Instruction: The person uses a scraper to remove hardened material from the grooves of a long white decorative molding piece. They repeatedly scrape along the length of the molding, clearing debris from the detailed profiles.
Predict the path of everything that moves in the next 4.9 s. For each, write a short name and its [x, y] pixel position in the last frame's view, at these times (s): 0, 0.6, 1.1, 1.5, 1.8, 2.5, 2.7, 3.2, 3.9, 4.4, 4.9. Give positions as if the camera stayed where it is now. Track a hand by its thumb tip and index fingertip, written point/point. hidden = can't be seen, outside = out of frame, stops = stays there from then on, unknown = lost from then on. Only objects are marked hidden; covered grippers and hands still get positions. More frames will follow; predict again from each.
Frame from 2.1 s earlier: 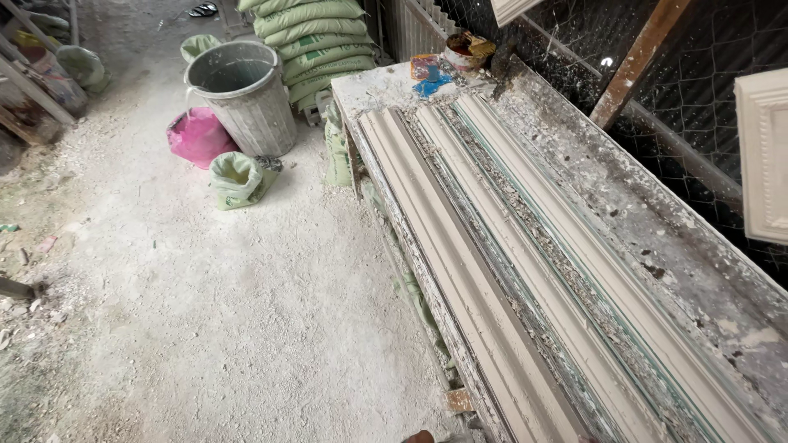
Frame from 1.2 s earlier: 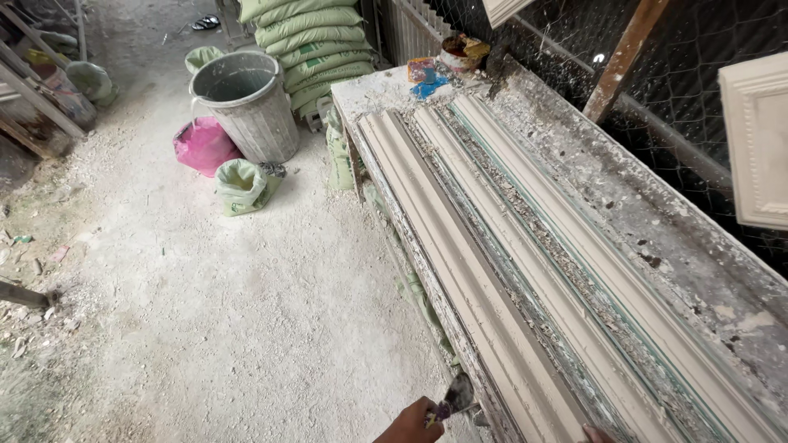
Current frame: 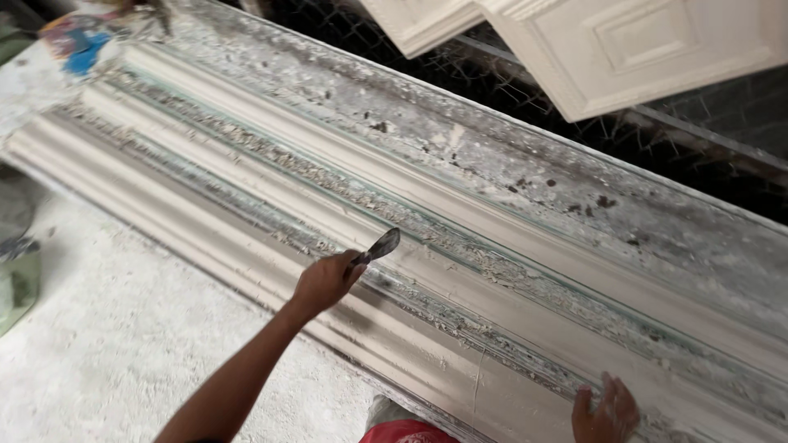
metal scraper with purple handle: [374, 250] [442, 251] [460, 267] [526, 305] [458, 280] [521, 317] [641, 378] [541, 309] [535, 301] [636, 374] [680, 403]
left hand: [363, 267]/[357, 258] [432, 255]/[442, 248] [444, 269]/[461, 260] [505, 297]/[519, 300] [434, 276]/[453, 279] [493, 310]/[522, 322] [603, 366]/[618, 374] [526, 308]/[532, 297] [531, 305]/[528, 292] [622, 372]/[629, 372] [632, 385]/[656, 390]
right hand: [582, 376]/[606, 364] [612, 414]/[647, 415] [609, 420]/[641, 422] [610, 421]/[639, 423] [603, 420]/[634, 421] [600, 417]/[629, 418] [605, 417]/[636, 418] [587, 407]/[617, 411] outside outside outside

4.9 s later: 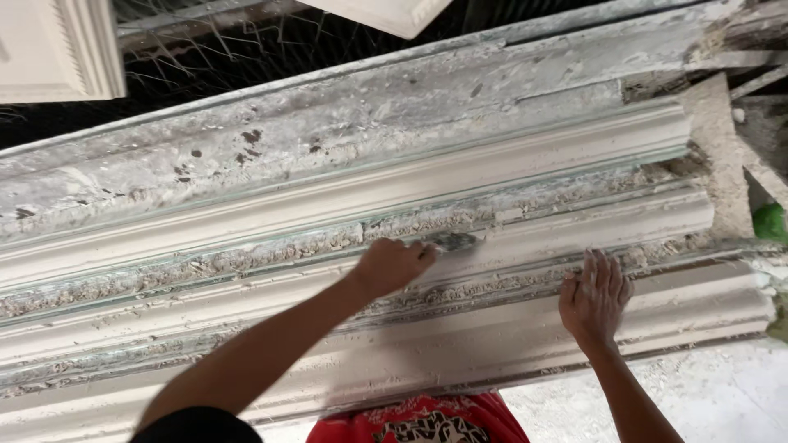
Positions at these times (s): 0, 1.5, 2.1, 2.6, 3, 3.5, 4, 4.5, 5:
metal scraper with purple handle: [443, 244] [411, 248] [432, 231] [456, 222] [499, 216] [551, 225] [550, 216] [488, 221] [659, 186]
left hand: [401, 259]/[421, 248] [390, 261]/[403, 250] [423, 243]/[421, 230] [454, 233]/[445, 222] [492, 228]/[477, 221] [538, 232]/[543, 224] [542, 230]/[549, 220] [476, 230]/[479, 220] [639, 192]/[642, 189]
right hand: [570, 276]/[589, 253] [574, 275]/[590, 245] [560, 273]/[578, 246] [621, 269]/[633, 260] [662, 258]/[680, 235] [663, 264]/[682, 241] [658, 266]/[680, 242] [660, 258]/[676, 236] [666, 253]/[681, 229]

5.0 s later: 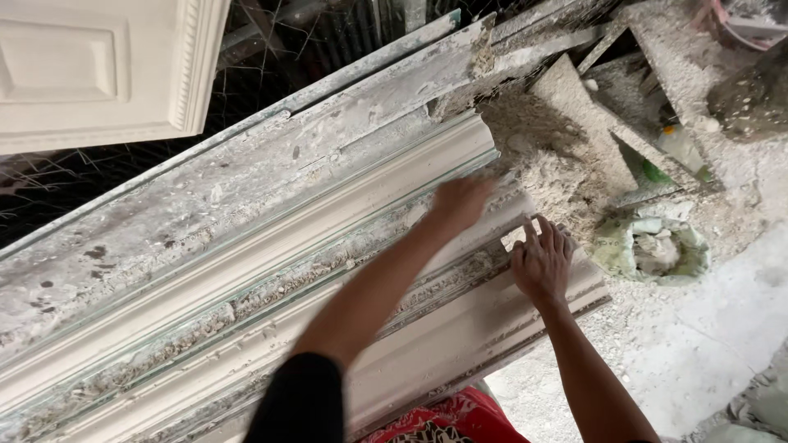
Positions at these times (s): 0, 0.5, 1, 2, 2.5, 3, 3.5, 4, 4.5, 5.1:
metal scraper with purple handle: [495, 186] [467, 220] [512, 190] outside outside outside outside outside outside outside
left hand: [480, 195]/[483, 192] [453, 234]/[453, 234] [496, 215]/[494, 218] outside outside outside outside outside outside outside
right hand: [521, 242]/[529, 216] [517, 247]/[528, 221] [514, 249]/[523, 222] [279, 354]/[267, 337] outside outside outside outside outside outside

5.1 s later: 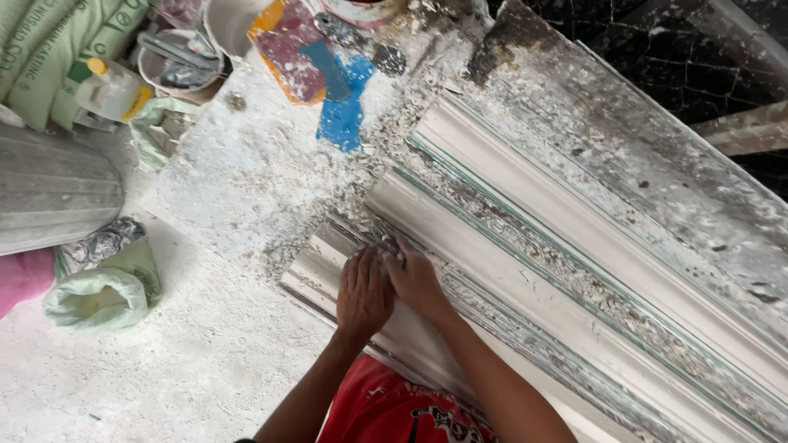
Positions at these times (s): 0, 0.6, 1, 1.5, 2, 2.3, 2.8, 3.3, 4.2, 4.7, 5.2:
metal scraper with purple handle: [389, 245] [382, 230] [491, 220] [489, 212] [519, 234] [401, 145] [477, 179] [484, 174] [571, 249] [616, 286] [556, 263]
left hand: [387, 275]/[378, 253] [373, 268]/[376, 251] [456, 218]/[464, 192] [458, 210]/[464, 202] [484, 223]/[483, 213] [388, 153]/[385, 152] [461, 193]/[449, 178] [474, 175]/[483, 173] [545, 240]/[560, 241] [586, 272]/[605, 277] [520, 246]/[550, 250]
right hand: [393, 257]/[398, 235] [388, 258]/[399, 229] [487, 238]/[496, 214] [489, 230]/[490, 206] [510, 244]/[512, 223] [405, 182]/[411, 162] [592, 339]/[600, 343] [668, 371]/[673, 367] [660, 365]/[683, 360] stops

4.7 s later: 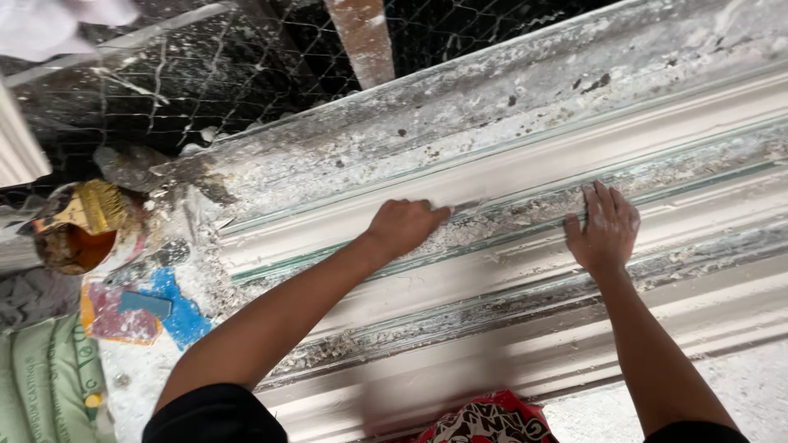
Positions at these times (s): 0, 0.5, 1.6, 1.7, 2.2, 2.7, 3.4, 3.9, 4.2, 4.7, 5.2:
metal scraper with purple handle: [457, 208] [401, 242] [492, 216] [495, 218] [479, 218] [558, 187] [601, 169] [697, 128] [641, 143] [669, 136] [659, 138]
left hand: [425, 224]/[444, 210] [364, 260]/[384, 241] [465, 238]/[474, 221] [457, 236]/[471, 217] [458, 231]/[477, 210] [513, 211]/[528, 192] [582, 184]/[584, 173] [657, 150]/[665, 139] [621, 156]/[631, 142] [648, 145]/[654, 136] [647, 153]/[653, 138]
right hand: [571, 210]/[586, 184] [571, 211]/[586, 186] [575, 220]/[587, 196] [572, 219]/[585, 195] [564, 218]/[575, 191] [713, 158]/[716, 140] [727, 165]/[726, 146] [721, 167]/[732, 142] outside outside outside

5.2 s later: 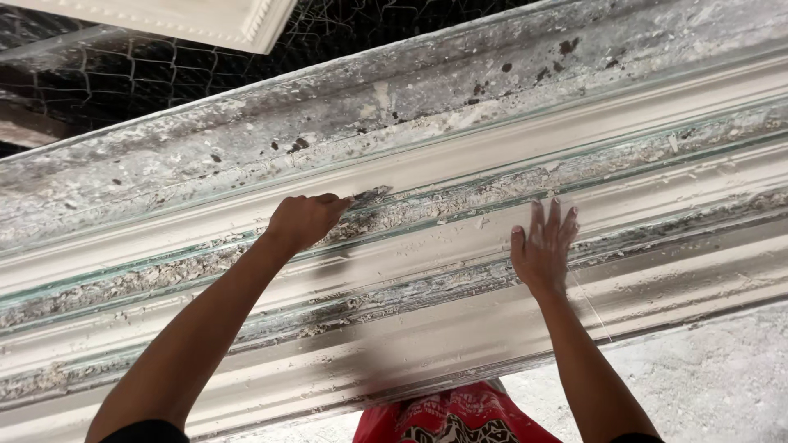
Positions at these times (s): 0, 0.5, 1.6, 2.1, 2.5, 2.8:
metal scraper with purple handle: [362, 198] [367, 198] [575, 147] [468, 194] [544, 181] [499, 173]
left hand: [347, 211]/[361, 197] [352, 203]/[366, 194] [545, 160]/[554, 155] [462, 215]/[468, 204] [523, 201]/[537, 184] [473, 188]/[482, 169]
right hand: [518, 226]/[538, 201] [515, 231]/[532, 207] [656, 155]/[668, 133] [656, 163]/[667, 143] [660, 164]/[670, 144] [665, 165]/[674, 145]

